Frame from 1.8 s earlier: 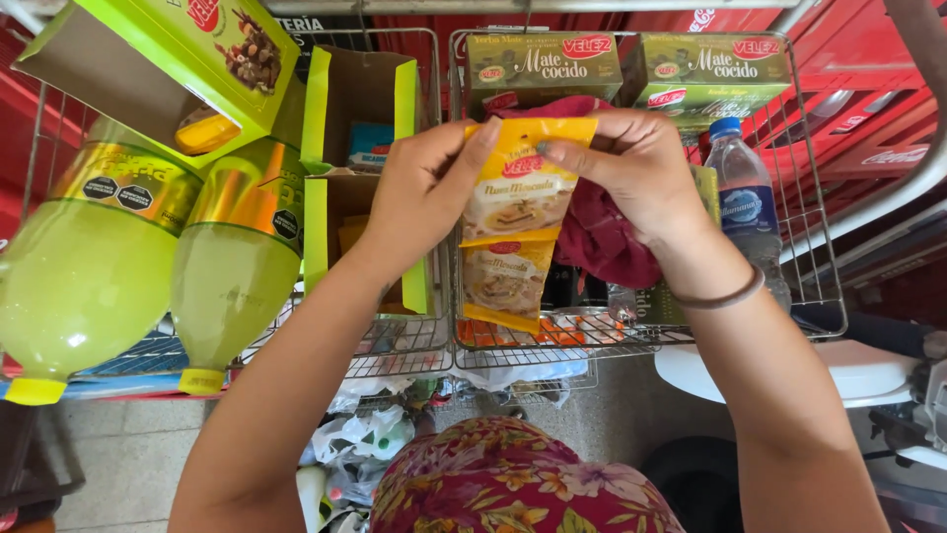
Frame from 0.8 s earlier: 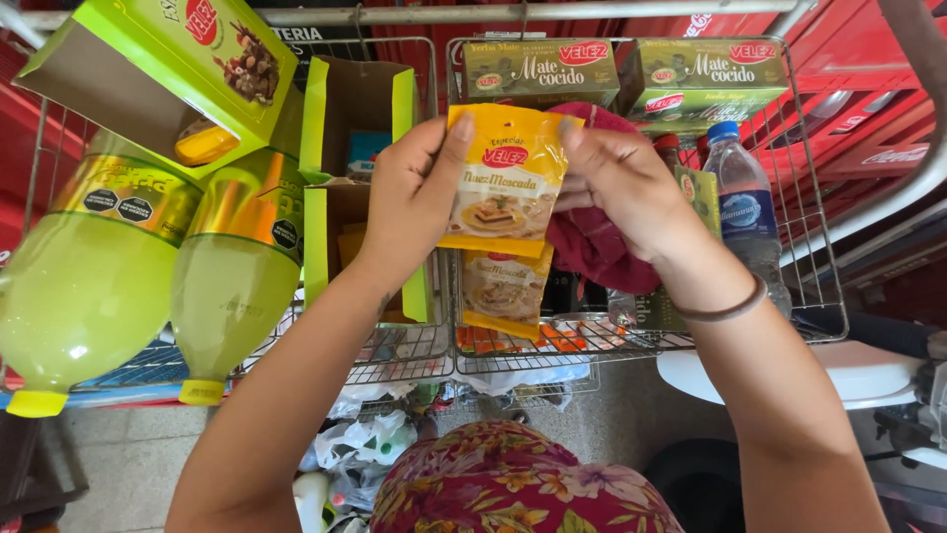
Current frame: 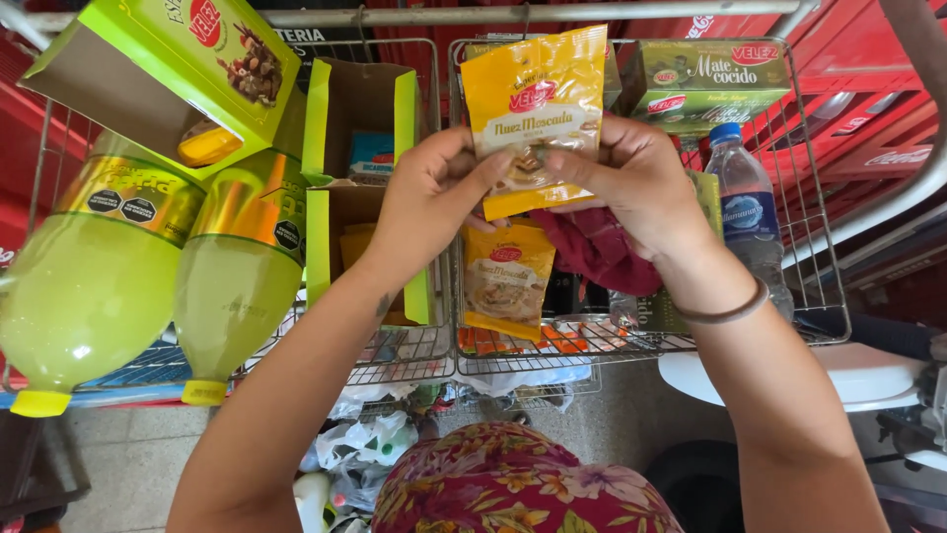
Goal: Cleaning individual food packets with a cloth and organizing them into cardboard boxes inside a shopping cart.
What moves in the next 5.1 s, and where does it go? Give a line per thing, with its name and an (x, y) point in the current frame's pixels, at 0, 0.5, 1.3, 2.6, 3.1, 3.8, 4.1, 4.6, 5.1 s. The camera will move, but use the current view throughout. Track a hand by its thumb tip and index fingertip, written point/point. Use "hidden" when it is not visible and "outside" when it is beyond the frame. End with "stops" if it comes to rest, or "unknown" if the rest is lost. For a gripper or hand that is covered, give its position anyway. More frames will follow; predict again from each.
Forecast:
yellow nutmeg packet: (536, 121) (542, 112) (484, 135) (472, 168) (519, 127) (499, 137) (516, 119) (181, 106) (137, 153)
left hand: (505, 167)/(503, 163) (492, 157)/(471, 128) (464, 134)/(515, 136) (434, 113)/(448, 138) (517, 165)/(512, 133) (471, 138)/(485, 131) (503, 163)/(492, 135) (162, 136)/(66, 113) (96, 170)/(111, 154)
right hand: (553, 159)/(543, 127) (550, 152)/(546, 113) (484, 220)/(510, 103) (507, 220)/(501, 188) (540, 162)/(546, 142) (521, 159)/(533, 118) (546, 141)/(554, 127) (579, 129)/(575, 125) (564, 143)/(558, 142)

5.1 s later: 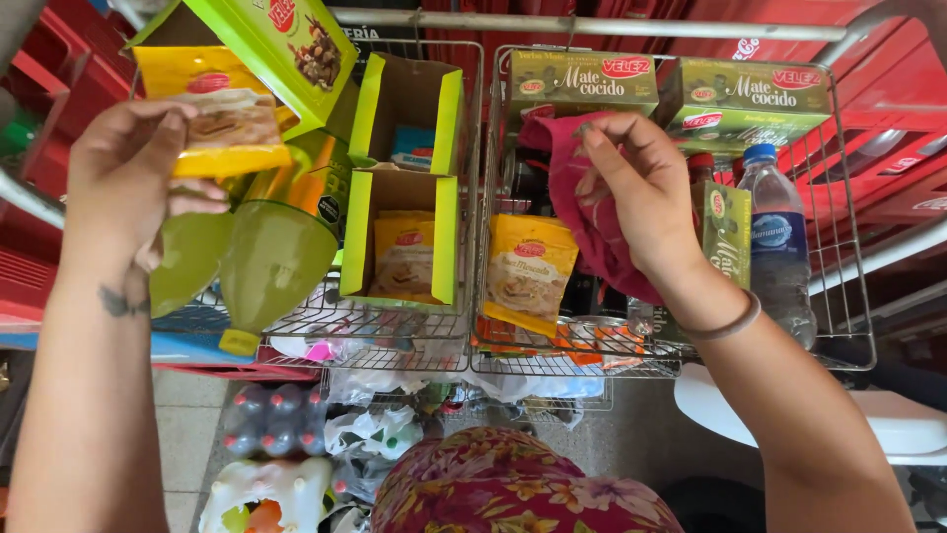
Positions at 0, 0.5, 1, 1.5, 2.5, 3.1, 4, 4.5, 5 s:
yellow nutmeg packet: (216, 111) (241, 97) (264, 102) (271, 107) (257, 103) stops
yellow nutmeg packet: (528, 272) (528, 272) (528, 272) (528, 272) (528, 272) (527, 271) (503, 173) (517, 140) (469, 109)
magenta cleaning cloth: (589, 204) (589, 204) (589, 204) (589, 204) (589, 204) (589, 204) (607, 209) (683, 110) (487, 176)
left hand: (181, 123)/(194, 111) (255, 124)/(217, 89) (239, 111)/(199, 124) (279, 130)/(239, 106) (472, 185)/(433, 222) (517, 197)/(503, 195) (457, 119)/(506, 145) (459, 88)/(502, 101) (483, 117)/(506, 123)
right hand: (594, 136)/(588, 136) (585, 145)/(579, 157) (594, 142)/(583, 156) (596, 143)/(582, 156) (533, 237)/(543, 208) (533, 246)/(549, 234) (575, 191)/(624, 125) (751, 75)/(773, 56) (482, 207)/(493, 105)

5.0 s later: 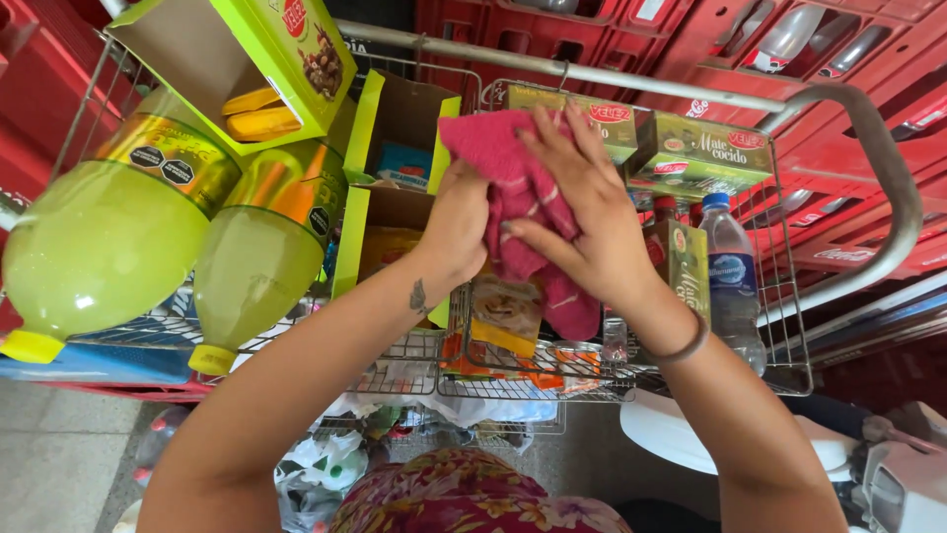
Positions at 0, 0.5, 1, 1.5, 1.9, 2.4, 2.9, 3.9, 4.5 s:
yellow nutmeg packet: (492, 134) (445, 93) (494, 142) (478, 125) (465, 112) (488, 126) (557, 124) (490, 144) (523, 224)
magenta cleaning cloth: (521, 200) (552, 247) (670, 165) (508, 170) (551, 191) (582, 286) (576, 271) (587, 241) (569, 201)
left hand: (502, 144)/(521, 152) (356, 73)/(403, 44) (448, 101)/(486, 105) (464, 126)/(503, 124) (401, 83)/(448, 45) (421, 86)/(454, 97) (500, 137)/(483, 99) (465, 128)/(493, 111) (530, 188)/(545, 189)
right hand: (507, 228)/(526, 134) (562, 230)/(550, 218) (718, 168)/(761, 132) (492, 228)/(490, 178) (560, 220)/(535, 176) (538, 264)/(559, 216) (568, 197)/(576, 213) (604, 172)/(600, 155) (535, 197)/(544, 156)

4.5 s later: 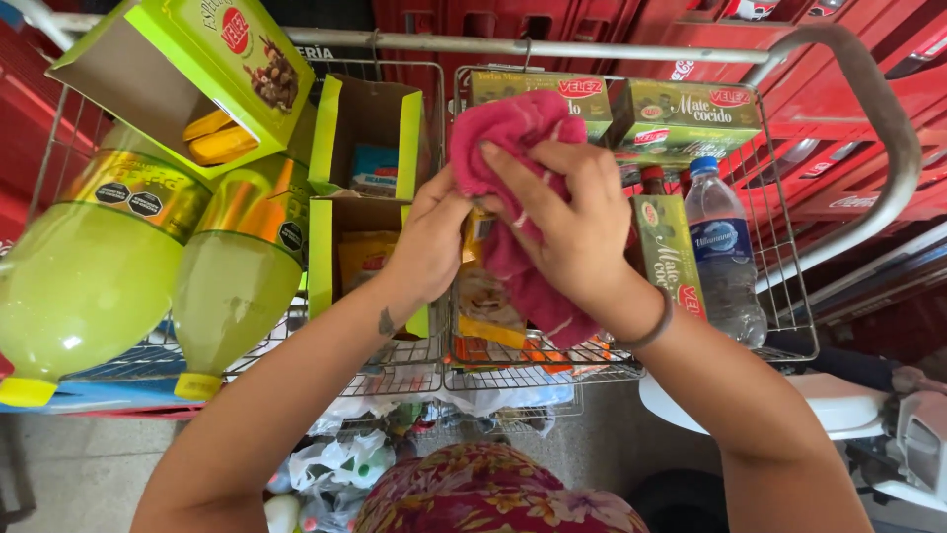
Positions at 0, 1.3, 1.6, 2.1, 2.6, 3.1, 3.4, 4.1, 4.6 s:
yellow nutmeg packet: (476, 222) (461, 120) (450, 136) (467, 146) (472, 151) (453, 141) (462, 162) (499, 127) (449, 140)
magenta cleaning cloth: (521, 192) (492, 194) (530, 217) (558, 200) (543, 213) (570, 254) (567, 268) stops
left hand: (487, 181)/(502, 181) (416, 127)/(442, 106) (398, 128)/(428, 96) (417, 132)/(453, 109) (432, 139)/(462, 118) (390, 130)/(422, 104) (396, 125)/(430, 113) (495, 169)/(513, 144) (374, 134)/(432, 134)
right hand: (489, 191)/(490, 149) (466, 230)/(453, 202) (506, 187)/(506, 151) (567, 142)/(588, 102) (525, 153)/(530, 115) (535, 186)/(545, 155) (495, 253)/(509, 173) (535, 188)/(526, 167) (496, 215)/(526, 197)

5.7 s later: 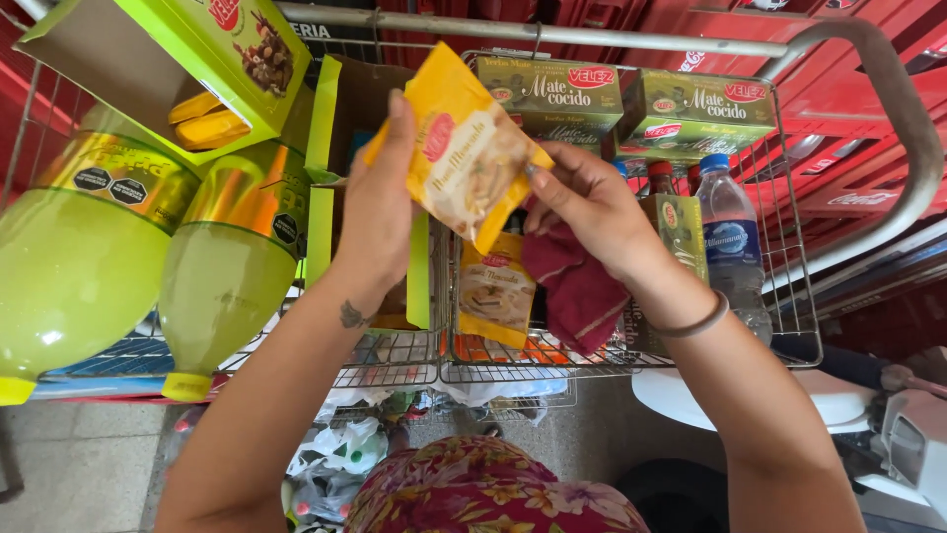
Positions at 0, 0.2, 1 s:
yellow nutmeg packet: (459, 148) (499, 158) (495, 193)
left hand: (405, 105)/(445, 132) (440, 123)/(477, 144) (443, 124)/(463, 146)
right hand: (537, 177)/(521, 165) (559, 156)/(553, 164) (578, 156)/(571, 190)

